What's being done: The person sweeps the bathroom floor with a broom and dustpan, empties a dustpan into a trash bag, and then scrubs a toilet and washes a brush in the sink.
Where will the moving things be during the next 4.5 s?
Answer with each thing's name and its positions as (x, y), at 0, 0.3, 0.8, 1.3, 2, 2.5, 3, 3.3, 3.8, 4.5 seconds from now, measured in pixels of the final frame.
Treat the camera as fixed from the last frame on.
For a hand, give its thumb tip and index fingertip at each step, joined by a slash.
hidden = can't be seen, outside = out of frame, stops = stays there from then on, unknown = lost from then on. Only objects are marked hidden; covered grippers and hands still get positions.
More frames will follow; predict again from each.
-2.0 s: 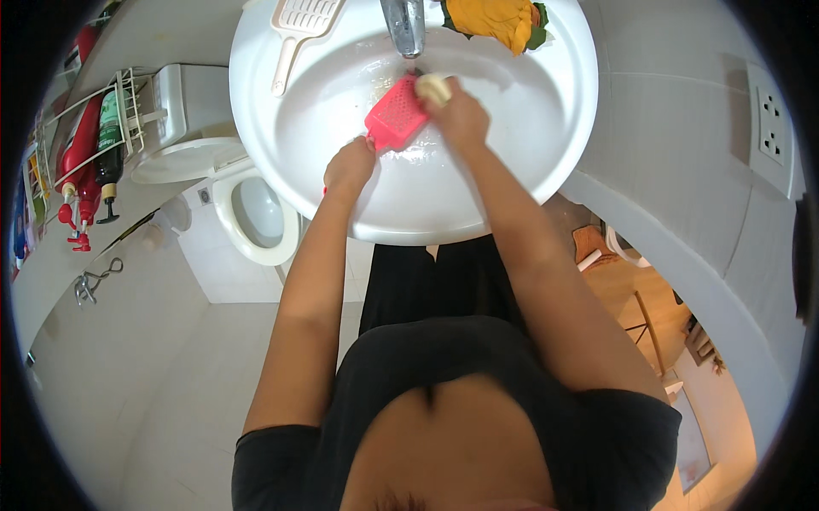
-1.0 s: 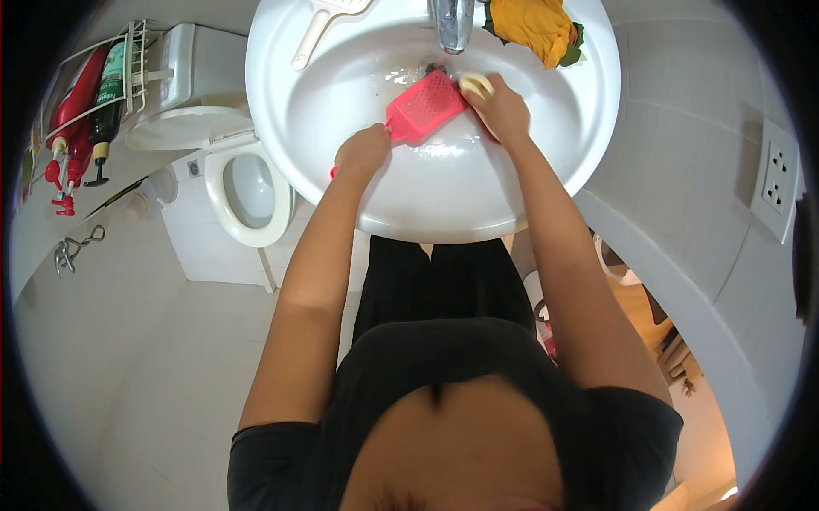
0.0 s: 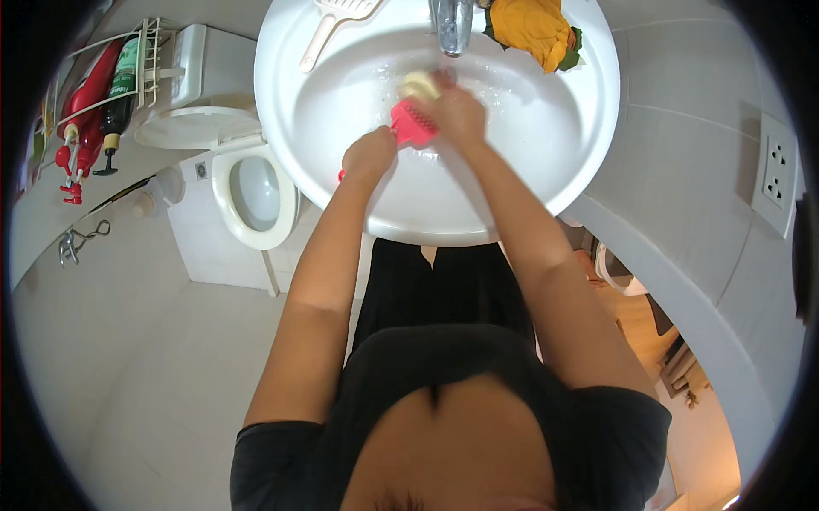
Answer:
pink litter scoop: (409, 125) (412, 113) (409, 113) (406, 107) (406, 104) (397, 109) (412, 104) (411, 106) (413, 108) (405, 122)
cream scrub brush with red bristles: (422, 89) (489, 87) (453, 78) (468, 82) (449, 79) (429, 68) (494, 98) (440, 87) (440, 65) (411, 87)
left hand: (392, 131)/(386, 143) (382, 130)/(370, 133) (372, 134)/(361, 137) (377, 131)/(371, 139) (381, 126)/(376, 135) (385, 126)/(373, 131) (398, 134)/(404, 149) (396, 131)/(389, 157) (394, 135)/(387, 157) (382, 127)/(374, 155)
right hand: (413, 101)/(438, 87) (467, 82)/(487, 76) (437, 88)/(453, 76) (450, 81)/(471, 72) (437, 87)/(456, 78) (413, 83)/(432, 70) (473, 93)/(483, 87) (429, 99)/(437, 87) (429, 80)/(438, 67) (419, 93)/(420, 83)

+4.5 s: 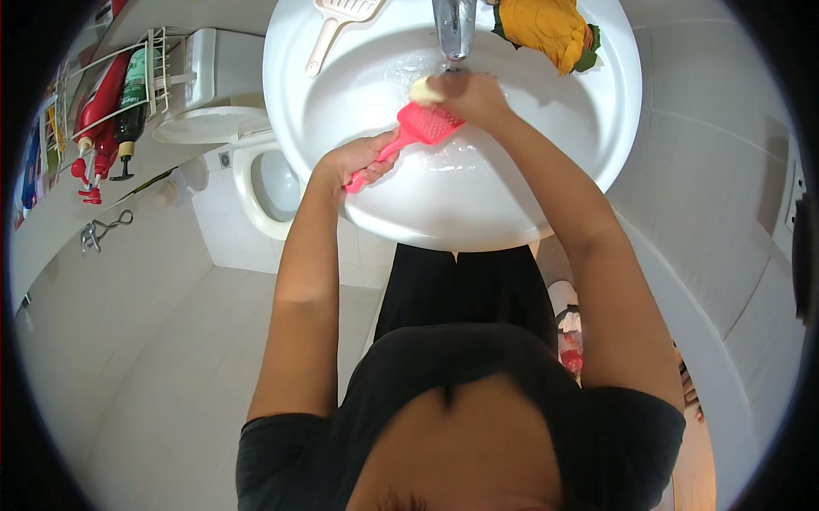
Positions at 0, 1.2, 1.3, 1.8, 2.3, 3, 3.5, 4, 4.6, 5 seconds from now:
pink litter scoop: (422, 125) (411, 99) (409, 98) (405, 109) (406, 105) (415, 111) (420, 92) (398, 104) (385, 145) outside
cream scrub brush with red bristles: (427, 91) (475, 106) stops
left hand: (398, 129)/(390, 159) (373, 132)/(385, 152) (372, 133)/(386, 156) (367, 145)/(387, 170) (375, 148)/(374, 158) (390, 127)/(384, 117) (383, 128)/(378, 120) (370, 149)/(373, 156) (339, 177)/(331, 160) (259, 75)/(259, 66)
right hand: (438, 95)/(440, 84) (458, 47)/(446, 42) (467, 54)/(460, 49) (460, 71)/(450, 73) (453, 45)/(449, 42) (416, 95)/(405, 78) (486, 54)/(475, 62) (467, 73)/(459, 69) (477, 95)/(481, 91) (480, 103)/(484, 98)

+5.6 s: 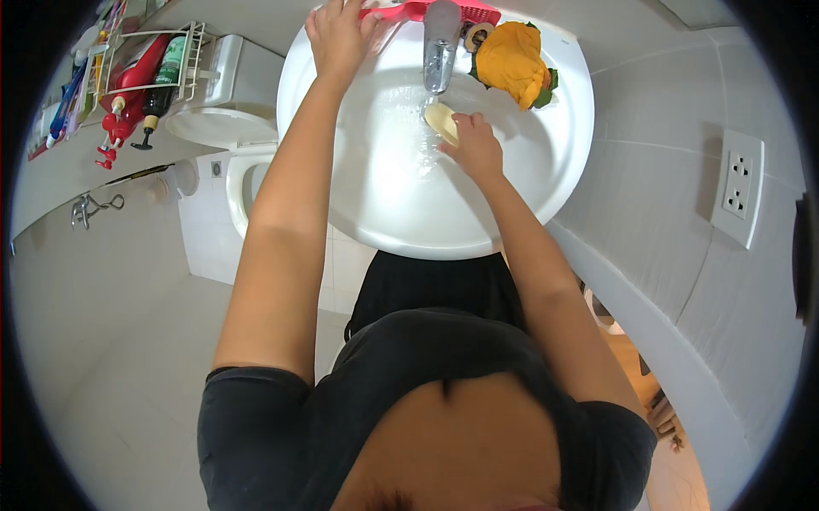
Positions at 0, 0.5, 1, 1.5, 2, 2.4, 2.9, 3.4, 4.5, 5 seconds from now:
pink litter scoop: (417, 11) (466, 1) stops
cream scrub brush with red bristles: (444, 125) (449, 109) (437, 110) (454, 146) (461, 206) (452, 112) (452, 147) (445, 114) (419, 147) (452, 143)
left hand: (375, 18)/outside (387, 157)/(390, 153) (378, 159)/(381, 156) (444, 76)/(451, 44) (439, 92)/(456, 66) (344, 130)/(343, 103) (336, 159)/(332, 138) (339, 171)/(336, 151) (334, 216)/(333, 198) (253, 307)/(250, 296)
right hand: (449, 140)/(458, 121) (456, 89)/(443, 92) (451, 112)/(448, 107) (463, 158)/(463, 142) (471, 209)/(462, 189) (460, 132)/(460, 115) (457, 159)/(460, 145) (452, 124)/(456, 113) (451, 162)/(446, 146) (458, 148)/(463, 137)

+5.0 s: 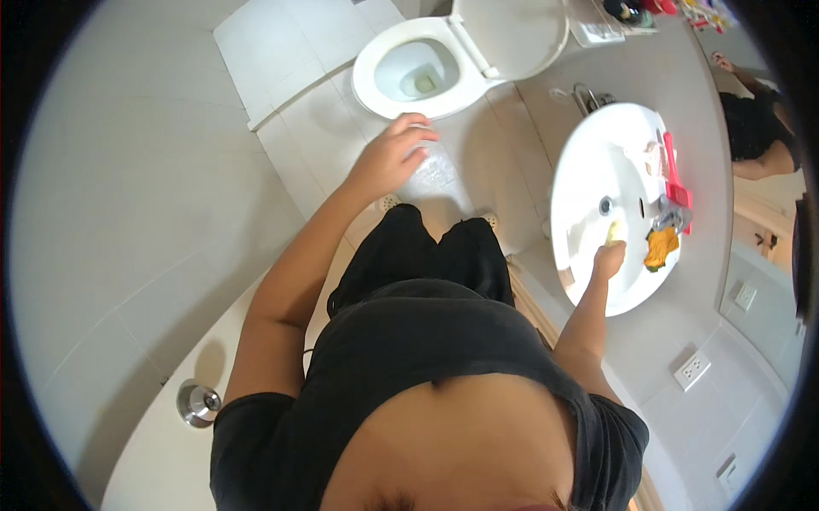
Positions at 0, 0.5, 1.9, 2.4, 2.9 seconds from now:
cream scrub brush with red bristles: (614, 235) (449, 52) (425, 8) (445, 42) (457, 53)
left hand: (422, 150)/(435, 139) (299, 90)/(306, 81) outside (389, 13)/(396, 14) (401, 20)/(408, 23)
right hand: (605, 236)/(612, 235) (448, 54)/(459, 57) (415, 8)/(421, 15) (443, 40)/(451, 45) (457, 53)/(468, 54)

